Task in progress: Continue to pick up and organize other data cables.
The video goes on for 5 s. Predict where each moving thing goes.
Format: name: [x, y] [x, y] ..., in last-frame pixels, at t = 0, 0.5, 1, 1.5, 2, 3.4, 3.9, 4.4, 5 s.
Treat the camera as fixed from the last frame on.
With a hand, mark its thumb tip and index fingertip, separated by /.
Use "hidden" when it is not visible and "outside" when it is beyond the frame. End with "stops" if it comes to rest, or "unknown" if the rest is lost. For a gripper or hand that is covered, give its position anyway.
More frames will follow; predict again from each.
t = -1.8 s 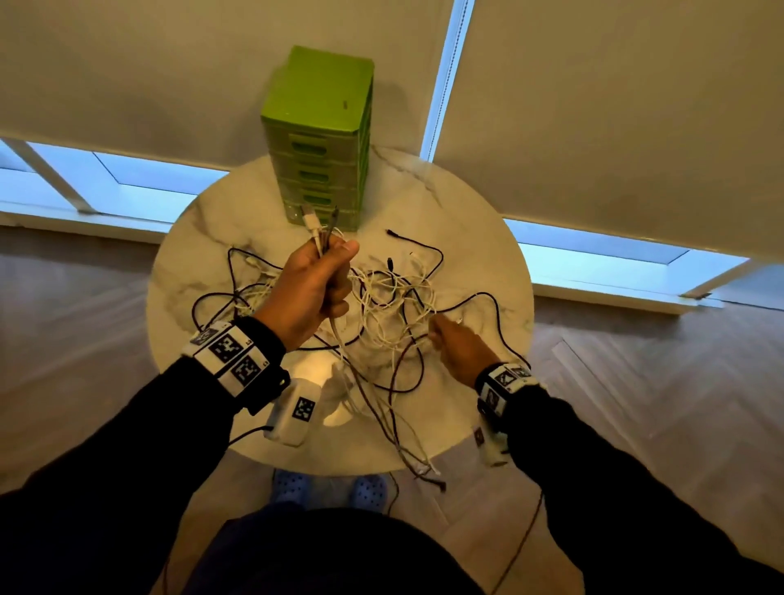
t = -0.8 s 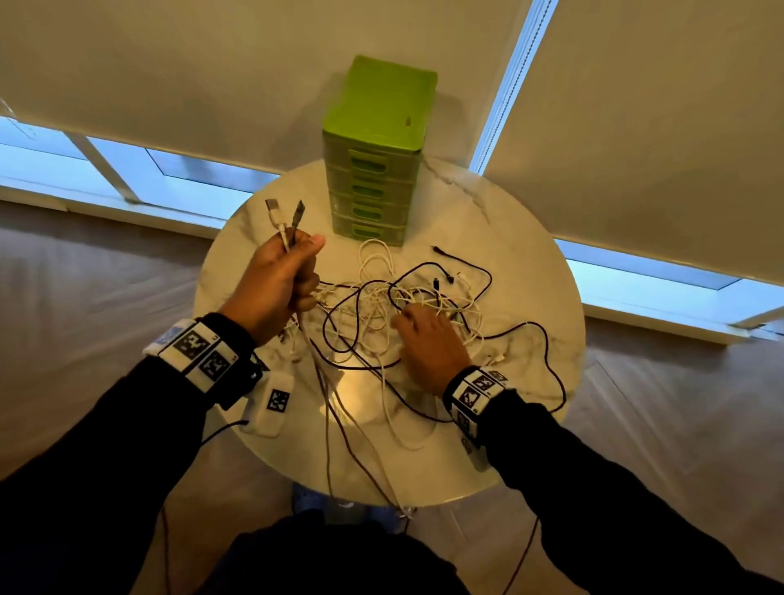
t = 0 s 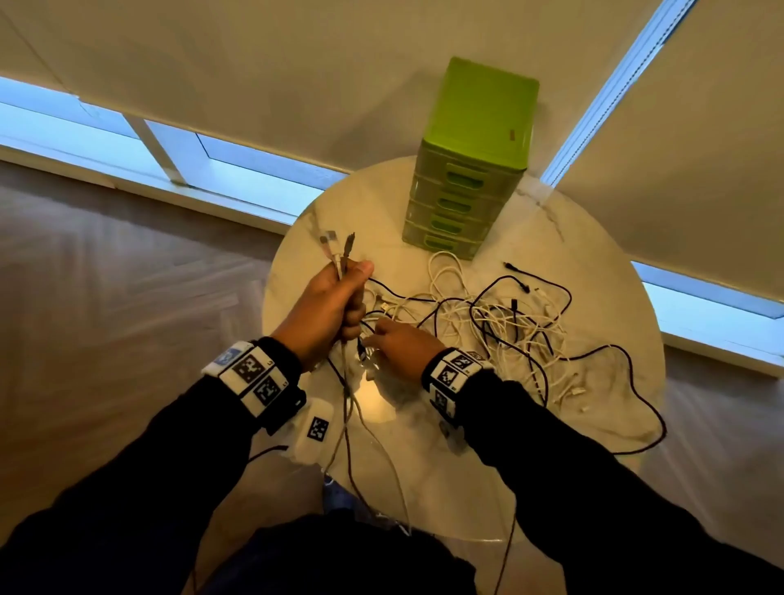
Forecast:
bundle of data cables: [342, 353] [341, 356] [383, 365] [407, 376] [413, 382] [383, 316] [423, 351] [355, 316] [465, 360]
white USB cable: [423, 317] [422, 296] [425, 292] [431, 308] [427, 315] [407, 278] [446, 271] [407, 249] [503, 266]
left hand: [364, 264]/[354, 284] [339, 273]/[354, 295] [430, 297]/[435, 307] [444, 299]/[458, 306] [439, 268]/[447, 317] [366, 175]/[382, 231] [474, 282]/[485, 309] [364, 191]/[376, 214] [525, 293]/[519, 310]
right hand: [376, 361]/[369, 351] [422, 286]/[408, 285] [415, 337]/[420, 344] [440, 350]/[427, 360] [450, 353]/[439, 381] [485, 372]/[481, 391] [462, 319]/[452, 335] [499, 355]/[496, 378] [556, 331]/[530, 340]

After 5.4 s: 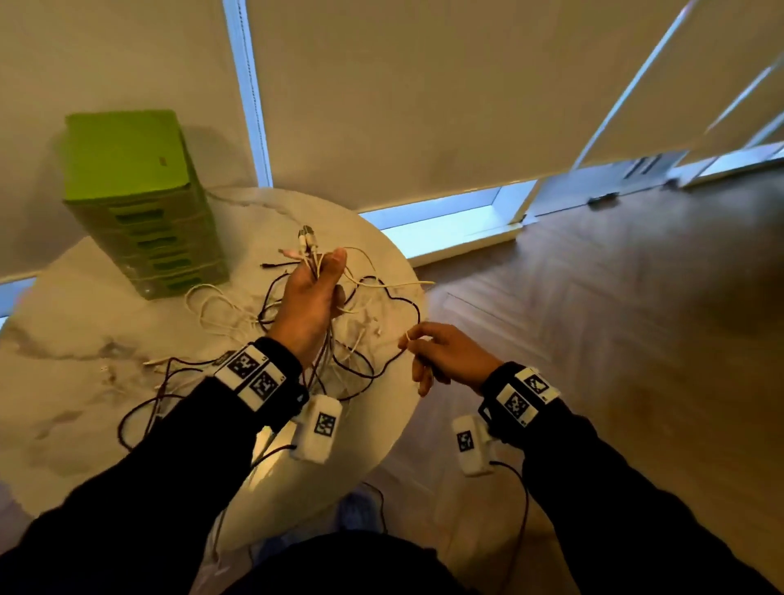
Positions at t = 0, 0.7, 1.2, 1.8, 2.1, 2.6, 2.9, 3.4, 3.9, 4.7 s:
bundle of data cables: [326, 341] [401, 363] [396, 358] [375, 349] [351, 344] [289, 364] [251, 343] [196, 383] [144, 409] [119, 450]
white USB cable: [398, 292] [467, 356] [402, 361] hidden hidden hidden hidden hidden hidden hidden
white data cable: hidden hidden hidden hidden hidden hidden hidden hidden [195, 356] [155, 364]
left hand: [341, 251]/[337, 271] [404, 282]/[419, 304] [396, 284]/[411, 309] [373, 277]/[390, 304] [350, 294]/[359, 314] [246, 281]/[248, 307] [174, 275]/[168, 282] [168, 308]/[140, 302] [109, 360]/[96, 352] [89, 402]/[82, 396]
right hand: [411, 340]/[404, 347] [474, 367]/[479, 377] [399, 365]/[397, 357] [362, 385]/[377, 315] [341, 361]/[353, 373] [278, 395]/[286, 398] [285, 380]/[307, 385] [239, 366]/[246, 353] [251, 348]/[264, 354] [165, 375]/[188, 359]

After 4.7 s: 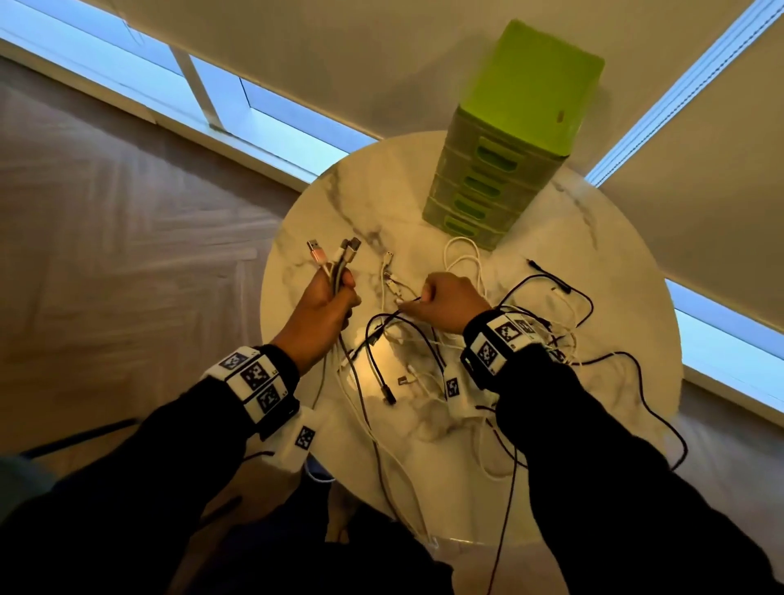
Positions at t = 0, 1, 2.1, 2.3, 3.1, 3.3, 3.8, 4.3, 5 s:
bundle of data cables: [339, 346] [331, 314] [345, 297] [309, 261] [360, 288] [317, 250] [373, 295] [348, 266] [397, 288]
white data cable: [402, 292] [423, 197] [376, 289] [370, 275] [385, 277] [387, 281] [418, 266] [412, 284] [476, 351]
left hand: [350, 290]/[352, 285] [348, 265]/[343, 253] [345, 187]/[375, 221] [271, 107]/[298, 150] [370, 183]/[382, 226] [294, 92]/[314, 144] [409, 234]/[426, 260] [377, 187]/[387, 214] [437, 224]/[453, 240]
right hand: [401, 307]/[423, 308] [416, 213]/[415, 220] [381, 311]/[381, 335] [402, 318]/[405, 336] [384, 303]/[384, 329] [422, 348]/[427, 360] [413, 272]/[412, 285] [429, 325]/[438, 332] [509, 310]/[506, 282]

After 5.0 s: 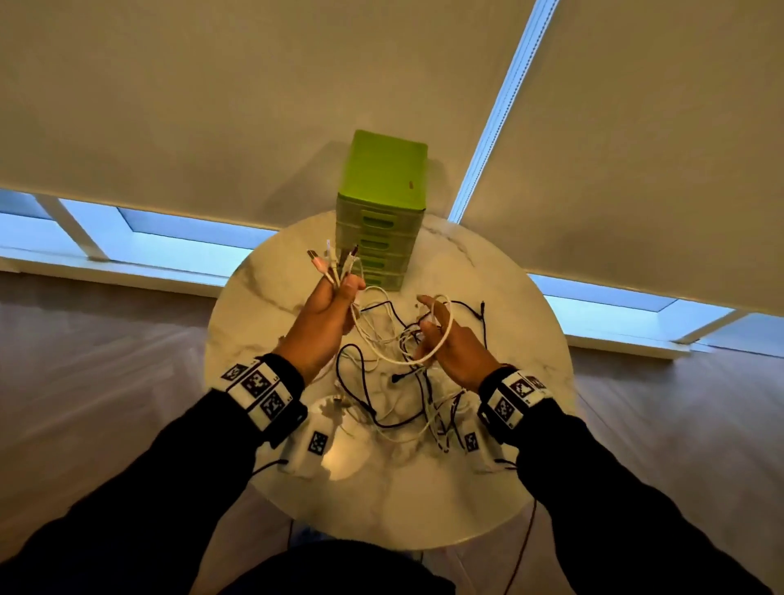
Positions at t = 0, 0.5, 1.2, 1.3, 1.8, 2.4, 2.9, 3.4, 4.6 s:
bundle of data cables: [336, 331] [512, 387] [586, 448] [583, 451] [554, 420] [568, 437] [504, 360] [372, 372] [255, 378]
white data cable: [410, 361] [537, 392] [609, 468] [616, 449] [605, 417] hidden hidden hidden hidden
black USB cable: hidden [575, 404] [575, 404] [575, 404] [575, 404] [575, 404] [575, 404] [575, 404] [304, 324]
left hand: [350, 275]/[366, 284] [563, 330]/[560, 338] [619, 363]/[630, 394] [617, 361]/[627, 394] [568, 334]/[574, 362] [594, 348]/[596, 380] [500, 270]/[497, 285] [387, 281]/[372, 281] [279, 333]/[267, 340]
right hand: [424, 324]/[415, 305] [542, 482]/[561, 403] [611, 511]/[632, 462] [582, 484]/[602, 428] [627, 430]/[616, 438] [547, 470]/[563, 406] [525, 438]/[540, 434] [372, 472]/[368, 458] [341, 349]/[321, 347]

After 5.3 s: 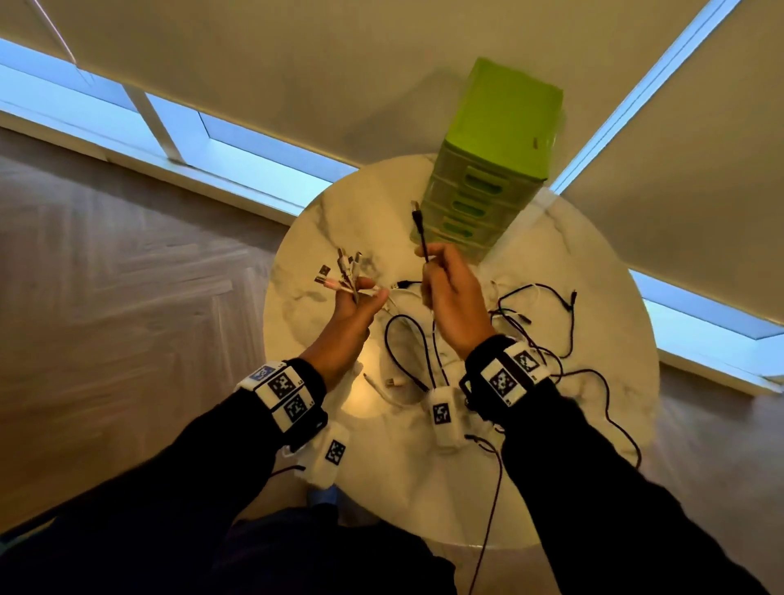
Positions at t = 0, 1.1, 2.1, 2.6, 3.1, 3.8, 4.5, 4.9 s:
bundle of data cables: [349, 325] [321, 287] [354, 294] [396, 328] [371, 307] [498, 367] [665, 526] [667, 521]
black USB cable: [426, 258] [462, 404] [482, 452] [499, 399] [515, 352] [653, 414] outside outside
left hand: [385, 286]/[380, 282] [296, 136]/[323, 187] [346, 181]/[359, 217] [443, 274]/[440, 267] [419, 211]/[406, 240] [565, 287]/[559, 303] [781, 499]/[767, 499] [766, 449]/[748, 461]
right hand: [434, 263]/[419, 254] [466, 356]/[466, 379] [450, 371]/[453, 395] [451, 292]/[453, 317] [477, 338]/[478, 359] [577, 400]/[593, 387] [697, 561]/[749, 509] [764, 576]/[732, 559]

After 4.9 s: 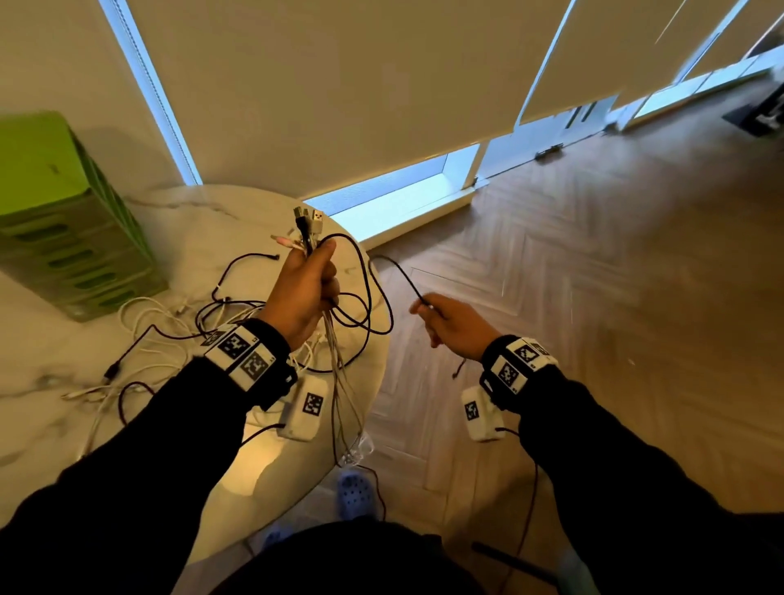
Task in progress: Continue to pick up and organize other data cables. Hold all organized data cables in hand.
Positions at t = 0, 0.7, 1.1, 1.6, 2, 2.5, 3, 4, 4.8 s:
bundle of data cables: [331, 334] [319, 324] [316, 324] [338, 323] [294, 330] [148, 394] outside outside [18, 479]
black USB cable: [377, 288] [350, 289] [350, 348] hidden hidden hidden hidden hidden hidden
left hand: [330, 246]/[320, 262] [302, 255]/[303, 256] [292, 240]/[294, 255] [337, 268]/[345, 272] [285, 245]/[286, 265] outside/[108, 310] outside outside outside/[25, 420]
right hand: [419, 305]/[412, 312] [372, 300]/[375, 318] [408, 375]/[426, 338] [317, 293]/[311, 302] [283, 324]/[287, 330] [66, 384]/[71, 392] outside outside [147, 349]/[150, 328]

